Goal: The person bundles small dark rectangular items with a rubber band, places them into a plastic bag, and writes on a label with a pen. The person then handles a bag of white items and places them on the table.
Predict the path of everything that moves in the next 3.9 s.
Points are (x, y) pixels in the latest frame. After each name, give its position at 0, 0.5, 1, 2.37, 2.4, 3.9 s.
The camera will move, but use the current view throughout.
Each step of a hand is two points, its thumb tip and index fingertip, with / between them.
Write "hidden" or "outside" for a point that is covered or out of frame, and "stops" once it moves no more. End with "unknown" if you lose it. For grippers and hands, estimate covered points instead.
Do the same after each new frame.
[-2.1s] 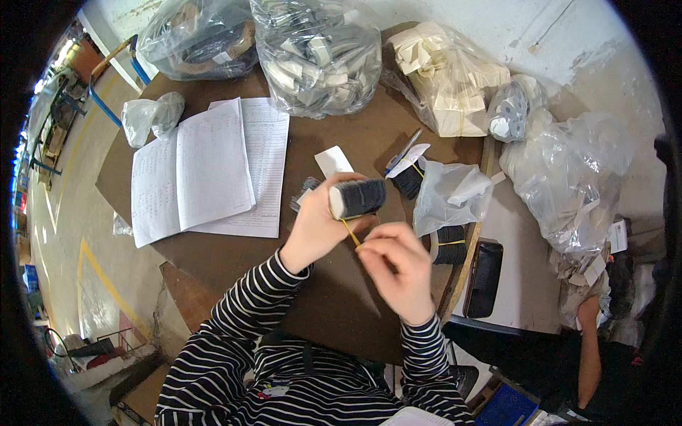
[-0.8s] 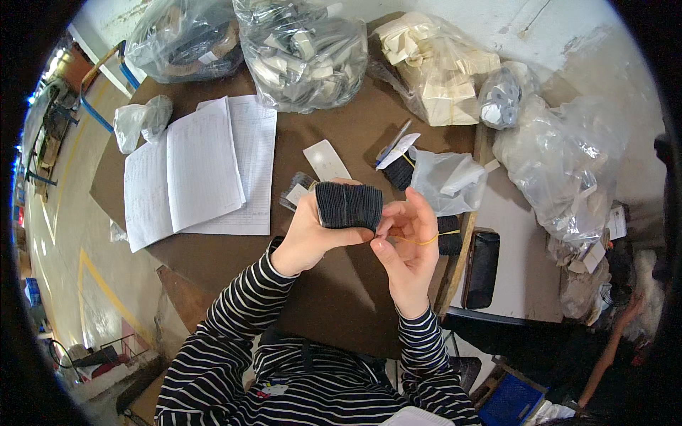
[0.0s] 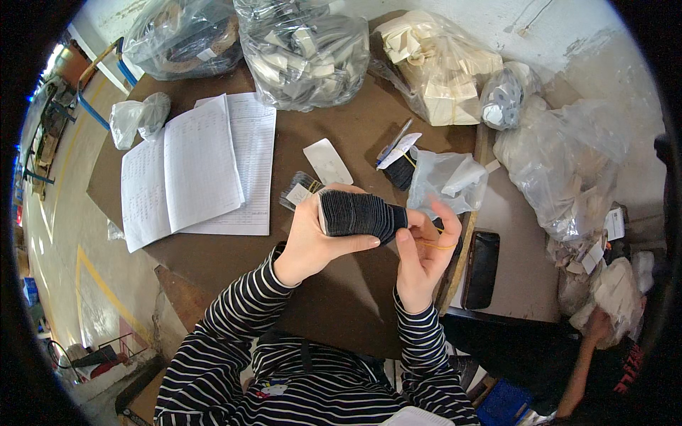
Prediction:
yellow rubber band: (439, 246) (436, 243) (428, 251) (439, 244) (439, 245) (432, 233)
right hand: (392, 235)/(425, 196) (395, 228)/(402, 212) (388, 224)/(394, 215) (391, 229)/(408, 217) (393, 227)/(411, 216) (390, 225)/(396, 216)

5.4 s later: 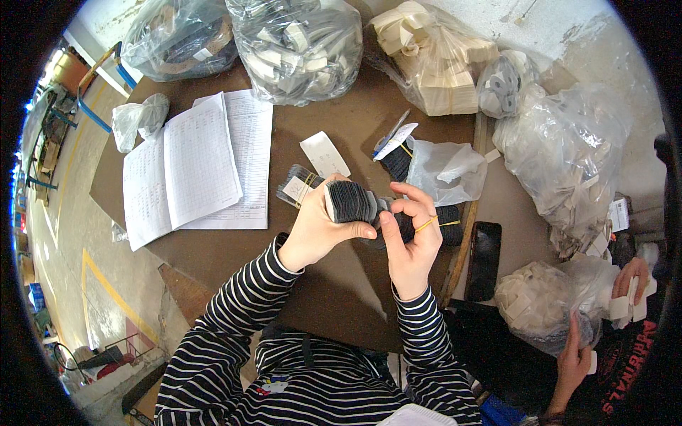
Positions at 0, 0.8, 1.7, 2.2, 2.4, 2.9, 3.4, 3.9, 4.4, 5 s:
stack of dark rectangular pieces: (364, 208) (366, 212) (367, 221) (358, 225) (361, 225) (366, 222) stops
yellow rubber band: (424, 225) (421, 228) (424, 239) (420, 248) (421, 246) (426, 240) (425, 238) (423, 239) (422, 243) (421, 246)
left hand: (378, 239)/(358, 199) (379, 246)/(368, 213) (353, 245)/(364, 210) (341, 255)/(363, 221) (350, 262)/(365, 220) (364, 257)/(371, 213) (359, 250)/(369, 215) (367, 250)/(367, 218) (365, 255)/(368, 221) (366, 257)/(371, 222)
right hand: (382, 216)/(391, 207) (381, 219)/(384, 207) (369, 233)/(382, 218) (359, 239)/(376, 223) (368, 238)/(381, 225) (378, 228)/(385, 218) (379, 224)/(384, 209) (374, 224)/(381, 210) (376, 223)/(379, 213) (377, 225)/(378, 215)

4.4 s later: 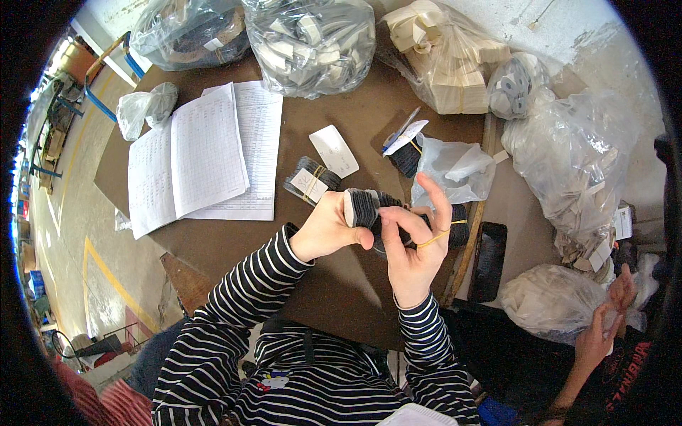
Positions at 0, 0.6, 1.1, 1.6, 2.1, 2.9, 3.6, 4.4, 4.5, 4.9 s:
stack of dark rectangular pieces: (376, 212) (377, 212) (378, 210) (380, 213) (380, 215) (389, 220) (367, 263) (365, 320) (367, 329) (376, 297)
yellow rubber band: (430, 241) (430, 244) (429, 246) (429, 244) (429, 245) (419, 217) (397, 279) (410, 338) (393, 360) (349, 350)
left hand: (373, 250)/(377, 216) (373, 252)/(379, 218) (366, 250)/(380, 214) (365, 253)/(389, 212) (370, 252)/(388, 214) (387, 268)/(404, 206) (355, 281)/(365, 227) (348, 312)/(384, 300) (346, 318)/(387, 308) (366, 313)/(368, 265)
right hand: (385, 219)/(389, 208) (386, 220)/(388, 210) (384, 220)/(385, 210) (373, 228)/(382, 212) (369, 230)/(381, 213) (373, 219)/(384, 195) (363, 283)/(392, 230) (390, 336)/(386, 283) (377, 347)/(362, 296) (334, 366)/(304, 356)

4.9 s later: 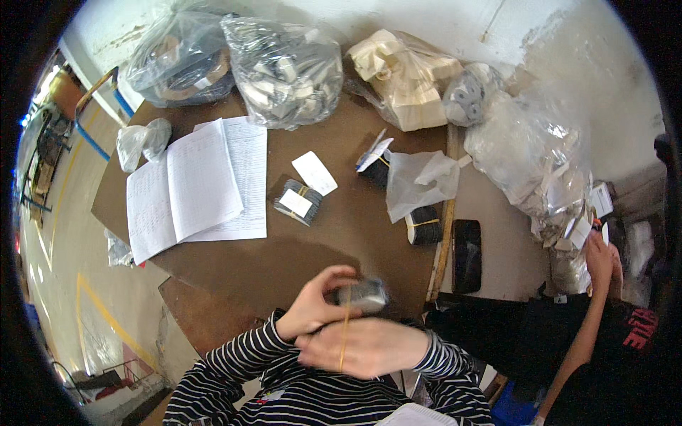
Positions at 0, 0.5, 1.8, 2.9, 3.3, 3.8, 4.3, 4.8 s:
stack of dark rectangular pieces: (363, 295) (363, 321) (312, 256) (210, 217) stops
yellow rubber band: (344, 339) (395, 336) (308, 258) (203, 220) stops
stack of dark rectangular pieces: (424, 225) (424, 225) (424, 226) (367, 249) (341, 255) (332, 233) (338, 246) (335, 249)
left hand: (357, 314)/(354, 272) (353, 329)/(371, 303) (319, 277)/(303, 239) (230, 233)/(188, 207) (357, 279)/(343, 240) (352, 254)/(352, 222) (351, 261)/(352, 228) (353, 265)/(350, 233)
right hand: (333, 363)/(304, 354) (368, 355)/(349, 304) (415, 236)/(434, 210) (362, 267)/(374, 233) (343, 290)/(356, 246) (354, 246)/(359, 220) (353, 252)/(360, 231) (353, 257)/(357, 239)

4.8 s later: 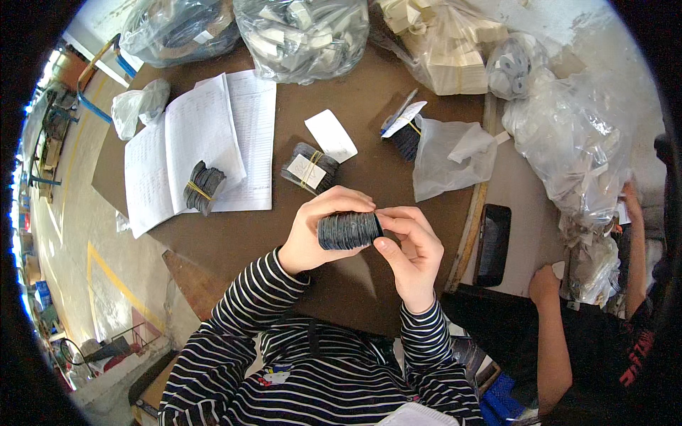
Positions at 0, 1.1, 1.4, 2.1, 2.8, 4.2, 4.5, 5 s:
stack of dark rectangular pieces: (350, 230) (357, 213) (341, 216) (342, 217) (343, 218) (347, 222) stops
left hand: (369, 249)/(368, 211) (369, 234)/(367, 201) (352, 234)/(353, 205) (350, 238)/(356, 206) (349, 238)/(354, 206) (352, 240)/(357, 210) stops
right hand: (370, 241)/(377, 220) (383, 212)/(379, 207) (380, 213)/(381, 198) (363, 223)/(378, 202) (377, 225)/(367, 212) (366, 227)/(372, 219) stops

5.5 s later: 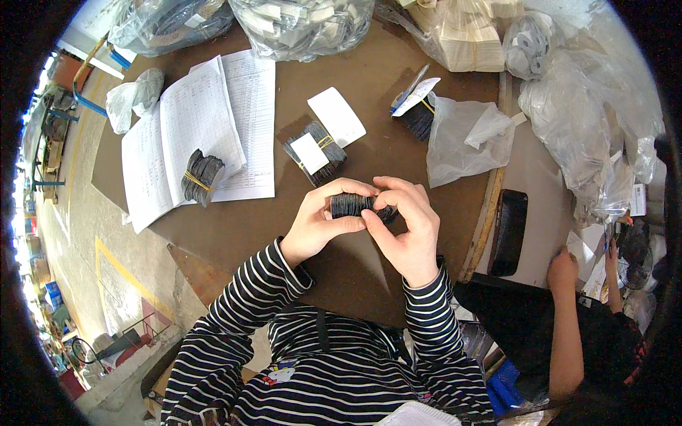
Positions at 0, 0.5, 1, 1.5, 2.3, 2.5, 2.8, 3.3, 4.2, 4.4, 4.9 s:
right hand: (371, 212)/(380, 206) (373, 213)/(382, 208) (369, 215)/(381, 209) (374, 213)/(375, 204) (367, 216)/(377, 208) (368, 216)/(377, 208) (367, 217)/(378, 207) (371, 216)/(371, 208) (365, 217)/(366, 207) stops

